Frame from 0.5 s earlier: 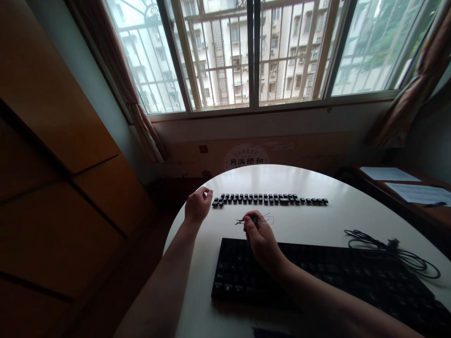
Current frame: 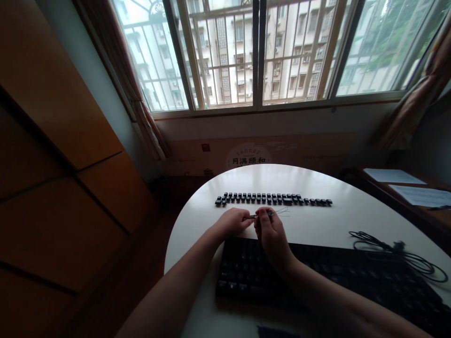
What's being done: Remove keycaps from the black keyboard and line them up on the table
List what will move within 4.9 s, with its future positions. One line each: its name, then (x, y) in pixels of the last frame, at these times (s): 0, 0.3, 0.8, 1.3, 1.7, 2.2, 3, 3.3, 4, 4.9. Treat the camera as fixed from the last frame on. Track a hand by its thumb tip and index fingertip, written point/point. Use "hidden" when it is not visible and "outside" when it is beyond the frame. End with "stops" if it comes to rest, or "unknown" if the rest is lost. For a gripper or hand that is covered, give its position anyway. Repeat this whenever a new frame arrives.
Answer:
wire keycap puller: (266, 215) (252, 214) (260, 233) (258, 240) (256, 244) (259, 248) (271, 230) (277, 220) (274, 222) (273, 224)
black keycap: hidden hidden hidden hidden hidden hidden (249, 236) (258, 223) (253, 227) (226, 203)
left hand: (252, 222)/(247, 226) (254, 227)/(252, 231) (256, 229)/(247, 233) (260, 228)/(250, 234) (259, 227)/(250, 232) (259, 227)/(250, 232) (259, 226)/(249, 231) (257, 220)/(257, 220) (256, 232)/(256, 228) (233, 206)/(234, 202)
right hand: (261, 211)/(257, 217) (247, 210)/(247, 218) (253, 233)/(251, 241) (249, 244)/(252, 249) (247, 249)/(249, 253) (248, 253)/(251, 254) (265, 228)/(264, 235) (275, 213)/(274, 223) (268, 219)/(267, 225) (268, 217)/(268, 226)

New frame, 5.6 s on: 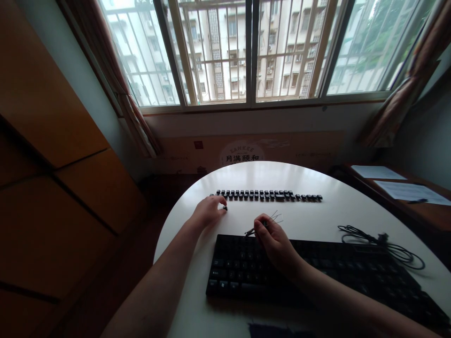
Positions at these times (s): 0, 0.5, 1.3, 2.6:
black keycap: (225, 207) (222, 202) (222, 200) (224, 198)
left hand: (225, 211)/(226, 207) (221, 204)/(223, 203) (221, 203)/(223, 198) unknown

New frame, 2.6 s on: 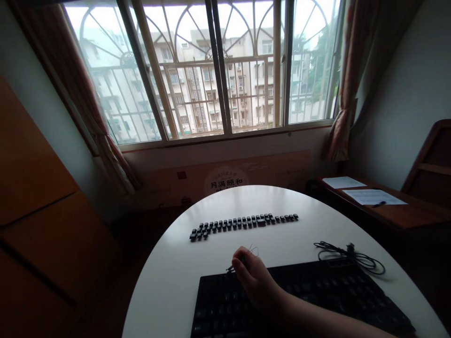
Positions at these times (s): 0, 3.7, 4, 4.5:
wire keycap puller: (242, 260) (244, 263) (249, 256) (250, 252)
right hand: (232, 262)/(234, 270) (231, 267)/(237, 268) (239, 255)/(242, 261) (243, 249)/(245, 258)

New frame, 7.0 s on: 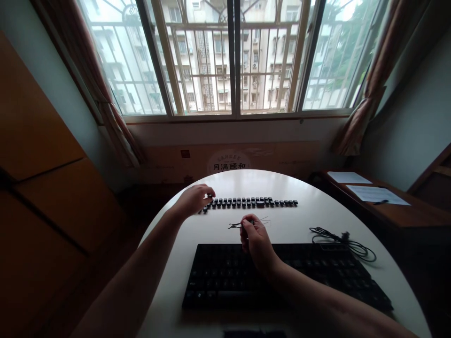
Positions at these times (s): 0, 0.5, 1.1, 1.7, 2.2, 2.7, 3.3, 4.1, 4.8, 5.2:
wire keycap puller: (248, 224) (246, 227) (246, 229) (246, 228) (245, 229) (245, 230) (245, 230) (242, 235) stops
black keycap: (210, 199) (209, 210) stops
left hand: (212, 199)/(215, 199) (211, 212)/(215, 209) (210, 213)/(213, 209) (211, 211)/(213, 208) (211, 211)/(214, 207) (208, 203)/(209, 202) (237, 232)/(229, 240) (199, 211)/(202, 206) (204, 212)/(207, 209) (204, 212)/(207, 208)
right hand: (241, 220)/(243, 224) (238, 223)/(239, 229) (238, 226)/(239, 231) (238, 227)/(238, 231) (238, 227)/(237, 232) (237, 228)/(237, 232) (238, 230)/(237, 234) (235, 236)/(234, 240) stops

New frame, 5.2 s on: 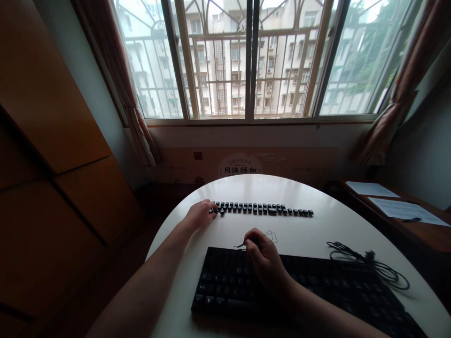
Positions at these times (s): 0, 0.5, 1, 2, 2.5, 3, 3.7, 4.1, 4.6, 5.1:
wire keycap puller: (254, 241) (254, 241) (254, 242) (254, 243) (255, 242) (250, 245) (261, 242) (255, 251) (251, 261) (253, 258)
left hand: (215, 214)/(218, 210) (221, 215)/(224, 210) (220, 216)/(222, 211) (219, 215)/(222, 211) (243, 228)/(234, 235) (245, 233)/(239, 238) stops
right hand: (246, 242)/(245, 247) (246, 243)/(245, 248) (245, 243)/(244, 248) (245, 244)/(245, 249) (247, 242)/(246, 247) (242, 248)/(241, 247) (248, 250)/(253, 258) (243, 257)/(247, 262) (238, 269)/(244, 271) (240, 265)/(245, 266)

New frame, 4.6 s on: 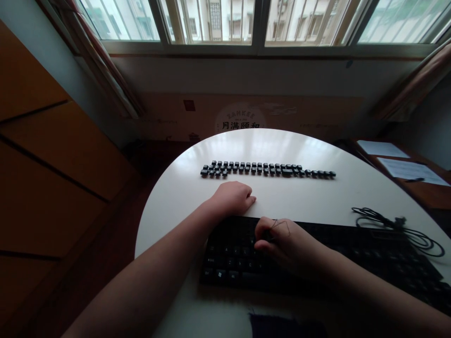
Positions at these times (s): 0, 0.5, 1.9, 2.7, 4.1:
wire keycap puller: (268, 235) (271, 231) (290, 196) (290, 196) (288, 202)
black keycap: hidden hidden (264, 196) (227, 169) (228, 174)
left hand: (256, 200)/(245, 204) (255, 200)/(244, 204) (261, 194)/(265, 196) (233, 170)/(236, 169) (229, 175)/(231, 172)
right hand: (253, 245)/(259, 245) (255, 241)/(260, 240) (287, 185)/(285, 195) (286, 188)/(285, 198) (283, 194)/(279, 205)

